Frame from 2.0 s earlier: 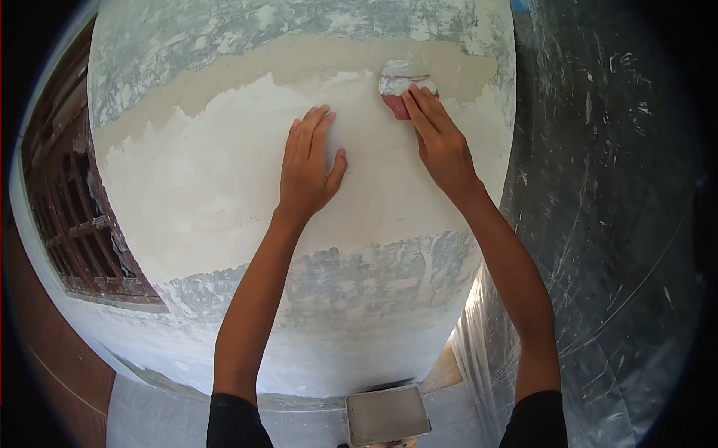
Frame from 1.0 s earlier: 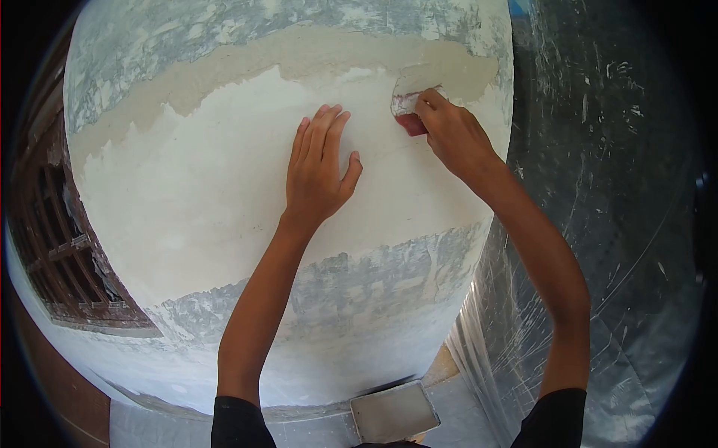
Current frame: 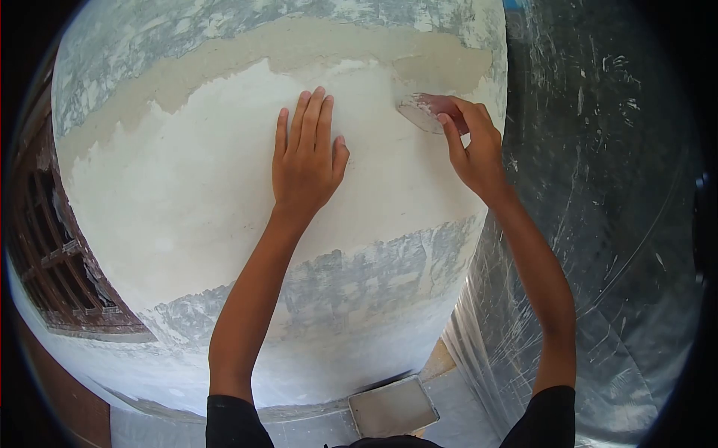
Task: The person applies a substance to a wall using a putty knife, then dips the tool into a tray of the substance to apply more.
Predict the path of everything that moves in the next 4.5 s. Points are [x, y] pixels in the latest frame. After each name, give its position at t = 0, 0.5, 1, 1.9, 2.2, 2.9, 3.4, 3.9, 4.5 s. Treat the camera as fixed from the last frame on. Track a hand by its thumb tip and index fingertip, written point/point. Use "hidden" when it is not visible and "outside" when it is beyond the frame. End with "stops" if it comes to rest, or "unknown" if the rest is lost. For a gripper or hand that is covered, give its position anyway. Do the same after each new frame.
red plastic putty knife: [432, 113] [435, 59] [437, 63] [474, 65] [445, 67] [478, 76] [441, 62] [475, 61] [479, 70]
right hand: [443, 119]/[443, 102] [445, 53]/[453, 37] [452, 59]/[461, 42] [488, 62]/[500, 56] [456, 65]/[468, 49] [489, 72]/[498, 63] [453, 58]/[462, 41] [488, 58]/[498, 52] [492, 68]/[501, 59]

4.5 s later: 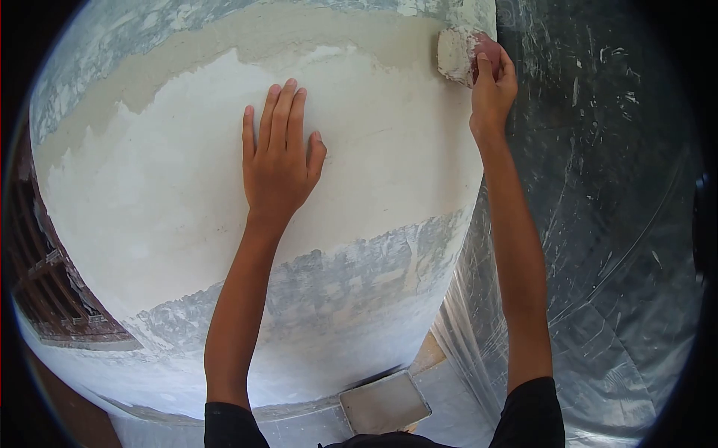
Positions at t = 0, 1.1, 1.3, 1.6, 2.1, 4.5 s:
red plastic putty knife: [468, 57] [446, 63] [458, 66] [454, 67] [442, 46] [476, 67]
right hand: [482, 54]/[491, 46] [462, 61]/[469, 49] [468, 62]/[478, 52] [469, 66]/[478, 54] [455, 41]/[464, 29] [485, 63]/[493, 56]

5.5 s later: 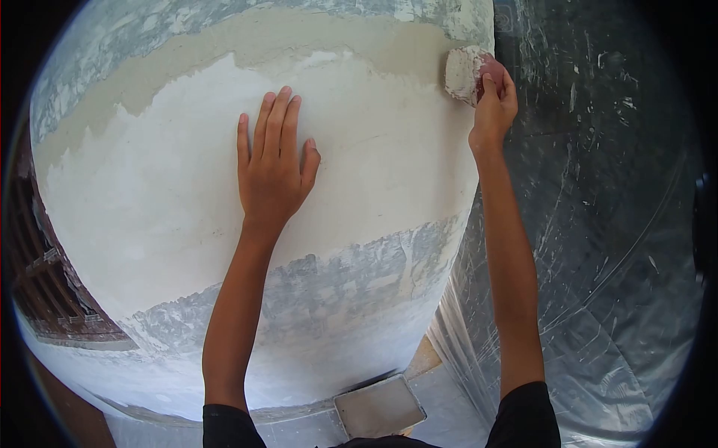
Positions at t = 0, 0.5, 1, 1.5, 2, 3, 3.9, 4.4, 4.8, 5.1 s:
red plastic putty knife: [473, 75] [471, 61] [439, 40] [466, 47] [446, 49] [484, 77] [493, 101] [483, 140] [467, 232] [429, 308]
right hand: [490, 75]/[497, 68] [483, 58]/[494, 53] [453, 31]/[464, 22] [478, 45]/[489, 41] [462, 46]/[468, 35] [490, 74]/[499, 69] [502, 101]/[509, 99] [498, 141]/[498, 137] [481, 231]/[482, 222] [440, 304]/[441, 294]

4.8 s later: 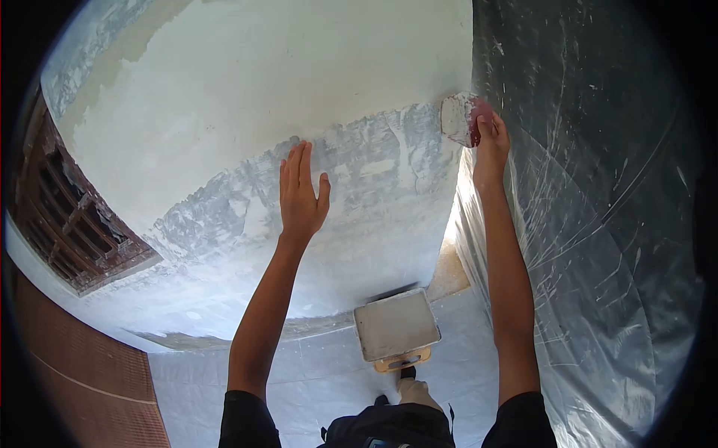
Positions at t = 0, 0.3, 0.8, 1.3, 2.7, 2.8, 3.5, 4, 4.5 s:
red plastic putty knife: [466, 119] [434, 205] [406, 307] [389, 339] [380, 349] [380, 347] [401, 338] [404, 256] [424, 91]
left hand: [320, 175]/[307, 144] [333, 240]/[324, 218] [354, 322]/[348, 312] [365, 360]/[356, 353] [370, 366]/[360, 358] [369, 366]/[360, 359] [361, 362]/[351, 354] [327, 275]/[315, 258] [279, 129]/[260, 99]
right hand: [479, 116]/[483, 109] [445, 201]/[447, 192] [412, 303]/[413, 298] [393, 334]/[392, 330] [388, 346]/[380, 344] [387, 344]/[380, 342] [401, 330]/[398, 330] [415, 261]/[408, 252] [451, 103]/[435, 88]

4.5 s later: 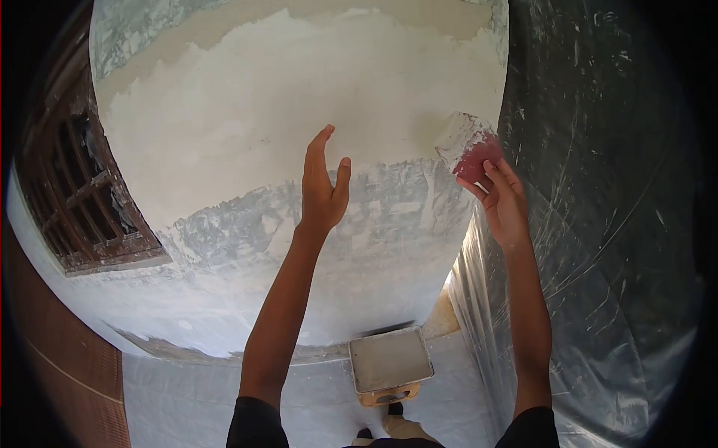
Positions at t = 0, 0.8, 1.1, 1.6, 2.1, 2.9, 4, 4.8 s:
red plastic putty knife: [469, 149] [420, 36] [417, 41] [416, 46] [416, 66] [427, 64] [442, 34] [453, 21]
left hand: [344, 158]/[331, 126] [327, 62]/[320, 31] [327, 57]/[323, 27] [327, 59]/[324, 29] [328, 59]/[327, 30] [338, 67]/[335, 34] unknown
right hand: [489, 162]/[477, 147] [429, 64]/[421, 38] [429, 66]/[417, 43] [429, 69]/[419, 53] [431, 88]/[423, 76] [437, 73]/[433, 61] [457, 29]/[468, 19] [464, 20]/[478, 12]

